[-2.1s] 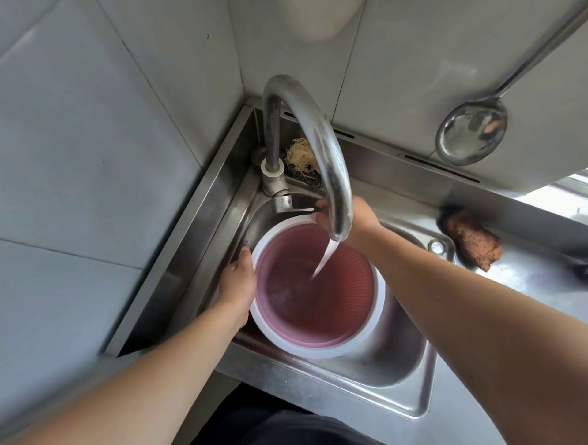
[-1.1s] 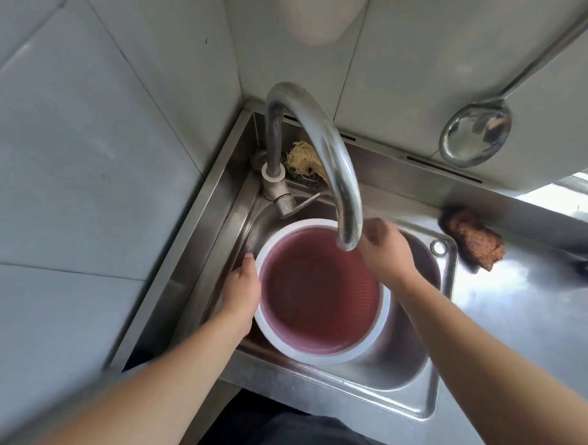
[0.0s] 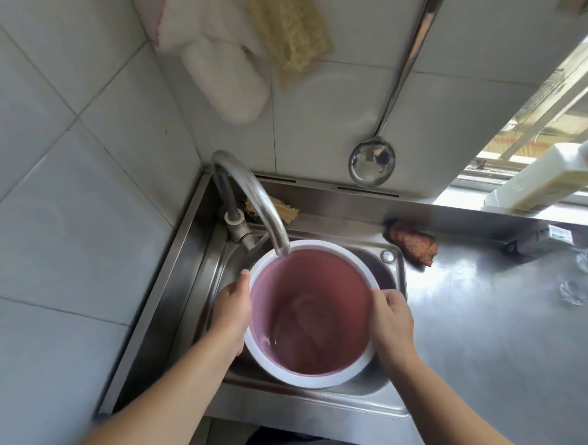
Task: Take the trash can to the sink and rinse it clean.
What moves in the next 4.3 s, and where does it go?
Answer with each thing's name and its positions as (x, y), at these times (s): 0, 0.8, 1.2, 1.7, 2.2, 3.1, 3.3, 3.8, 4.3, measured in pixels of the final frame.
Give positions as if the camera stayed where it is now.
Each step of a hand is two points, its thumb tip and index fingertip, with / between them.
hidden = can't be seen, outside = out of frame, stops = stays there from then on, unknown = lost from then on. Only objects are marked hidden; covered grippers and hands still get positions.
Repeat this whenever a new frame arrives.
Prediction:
pink trash can with white rim: (311, 314) (341, 298) (326, 305) (317, 306) (318, 306) (368, 269) (388, 274) (427, 345) (389, 345)
left hand: (243, 270)/(252, 285) (271, 253)/(281, 264) (255, 265)/(264, 274) (246, 271)/(260, 284) (247, 271)/(262, 284) (286, 249)/(311, 261) (309, 259)/(326, 267) unknown
right hand: (374, 289)/(372, 310) (406, 275)/(405, 293) (389, 279)/(385, 295) (381, 276)/(375, 292) (380, 275)/(375, 291) (438, 216)/(428, 210) (460, 195)/(442, 182) (434, 244)/(417, 259) (369, 262)/(371, 265)

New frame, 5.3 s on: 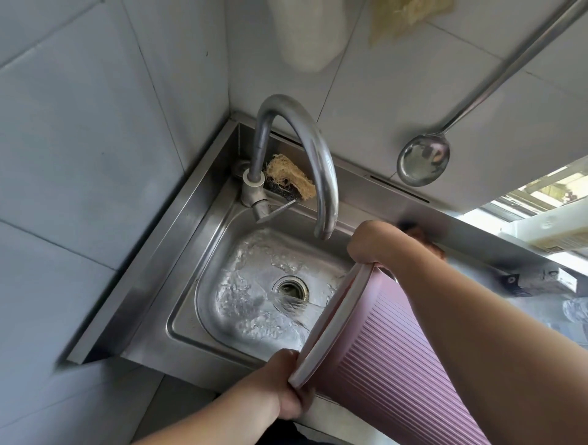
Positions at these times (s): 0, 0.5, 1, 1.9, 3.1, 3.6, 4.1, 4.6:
pink trash can with white rim: (386, 358) (386, 363) (387, 312) (297, 290) (308, 293) (308, 286) (300, 282) (308, 301)
reddish-brown cleaning rag: (423, 239) (423, 239) (424, 239) (426, 239) (318, 261) (312, 239) (269, 255) (277, 334)
left hand: (309, 370)/(309, 368) (313, 376)/(305, 383) (303, 314)/(312, 312) (243, 242)/(252, 261) (262, 245)/(260, 259) (259, 243)/(256, 256) (250, 241)/(255, 251) (275, 240)/(267, 268)

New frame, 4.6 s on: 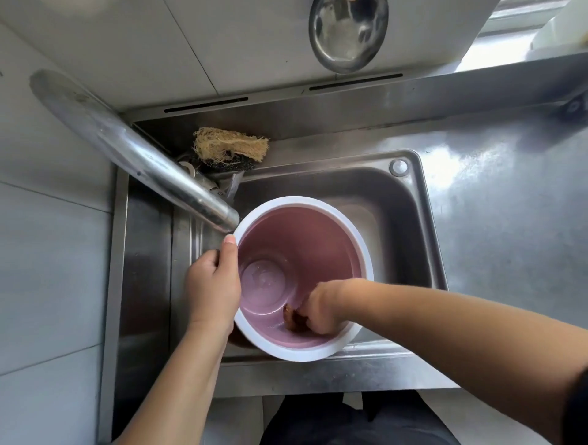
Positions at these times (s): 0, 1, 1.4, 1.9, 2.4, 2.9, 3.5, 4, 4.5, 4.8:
pink trash can with white rim: (300, 278) (289, 291) (288, 296) (292, 295) (282, 292) (283, 292) (285, 293) (299, 297) (299, 292) (291, 292)
reddish-brown cleaning rag: (296, 317) (253, 258) (265, 251) (280, 273) (244, 302) (239, 271) (231, 288) (280, 317) (273, 255) (254, 268)
left hand: (225, 236)/(238, 267) (225, 245)/(235, 267) (238, 246)/(221, 289) (225, 255)/(227, 290) (206, 259)/(223, 282) (208, 259)/(227, 275) (209, 259)/(231, 269) (232, 250)/(232, 286) (233, 246)/(230, 278) (224, 246)/(234, 268)
right hand: (312, 320)/(311, 321) (249, 293)/(243, 289) (264, 275)/(254, 258) (281, 291)/(283, 269) (244, 318)/(249, 313) (240, 252)/(227, 255) (225, 293)/(210, 289) (302, 322)/(294, 316) (260, 259)/(285, 257) (234, 277)/(248, 255)

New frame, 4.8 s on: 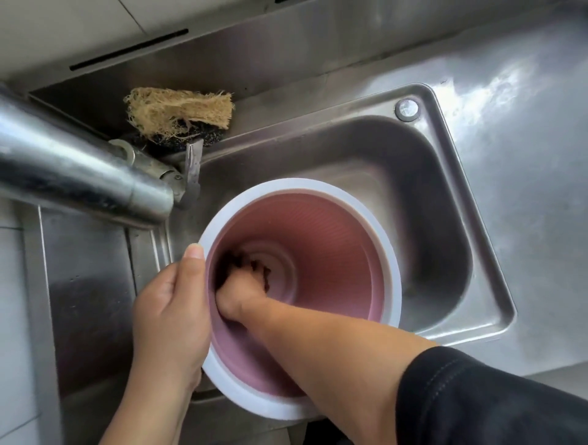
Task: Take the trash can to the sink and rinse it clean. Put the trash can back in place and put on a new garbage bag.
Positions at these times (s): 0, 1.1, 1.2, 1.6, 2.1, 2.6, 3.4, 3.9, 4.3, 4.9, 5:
pink trash can with white rim: (298, 295) (308, 315) (307, 312) (302, 309) (300, 307) (294, 301) (315, 304) (340, 307) (407, 343) hidden hidden
reddish-brown cleaning rag: (244, 267) (276, 246) (279, 265) (251, 318) (261, 358) (434, 114) (444, 52) stops
left hand: (188, 249)/(213, 277) (228, 238)/(206, 298) (221, 239)/(203, 301) (195, 252)/(203, 299) (192, 250)/(212, 293) (185, 238)/(210, 279) (208, 249)/(224, 291) (255, 236)/(235, 289) (310, 246)/(271, 284) unknown
right hand: (222, 282)/(234, 252) (283, 265)/(273, 243) (289, 282)/(279, 255) (263, 323)/(258, 317) (280, 367)/(287, 367) (460, 120)/(463, 127) (446, 203)/(437, 190) (491, 375)/(516, 387) outside outside outside

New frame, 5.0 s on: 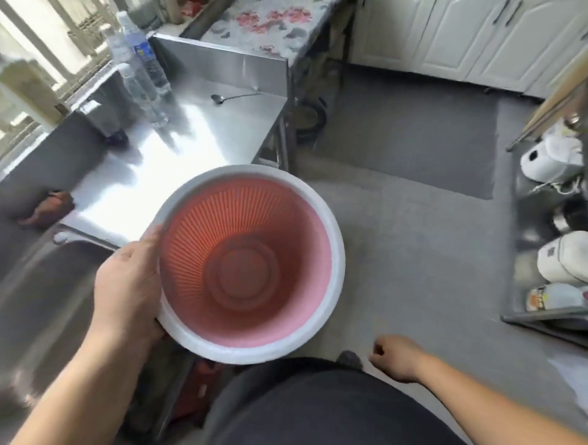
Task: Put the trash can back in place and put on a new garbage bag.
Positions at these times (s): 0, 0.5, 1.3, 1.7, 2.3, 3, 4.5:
pink trash can with white rim: (245, 264) (336, 254) (356, 177) (410, 126) (407, 78) (418, 15) (369, 60)
left hand: (166, 224)/(182, 240) (298, 212)/(285, 247) (325, 152)/(324, 174) (375, 106)/(372, 129) (374, 68)/(375, 91) (387, 9)/(389, 27) (351, 62)/(355, 69)
right hand: (371, 356)/(380, 363) (471, 403)/(488, 411) (494, 277)/(507, 280) (540, 216)/(556, 211) (503, 100)/(511, 98) (524, 50)/(531, 44) (397, 74)/(400, 74)

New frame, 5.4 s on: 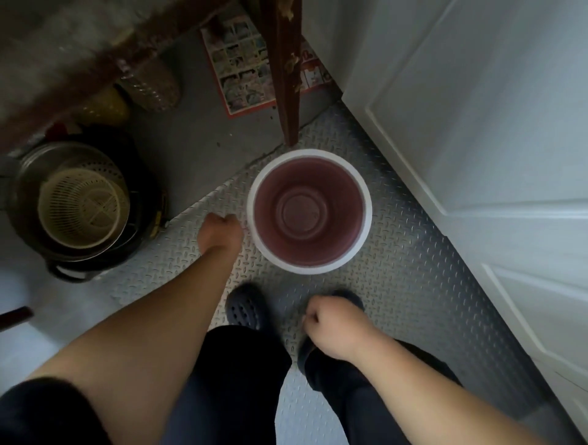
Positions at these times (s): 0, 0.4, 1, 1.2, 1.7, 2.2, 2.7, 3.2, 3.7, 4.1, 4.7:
left hand: (225, 214)/(220, 223) (209, 432)/outside unknown
right hand: (302, 314)/(311, 322) outside unknown

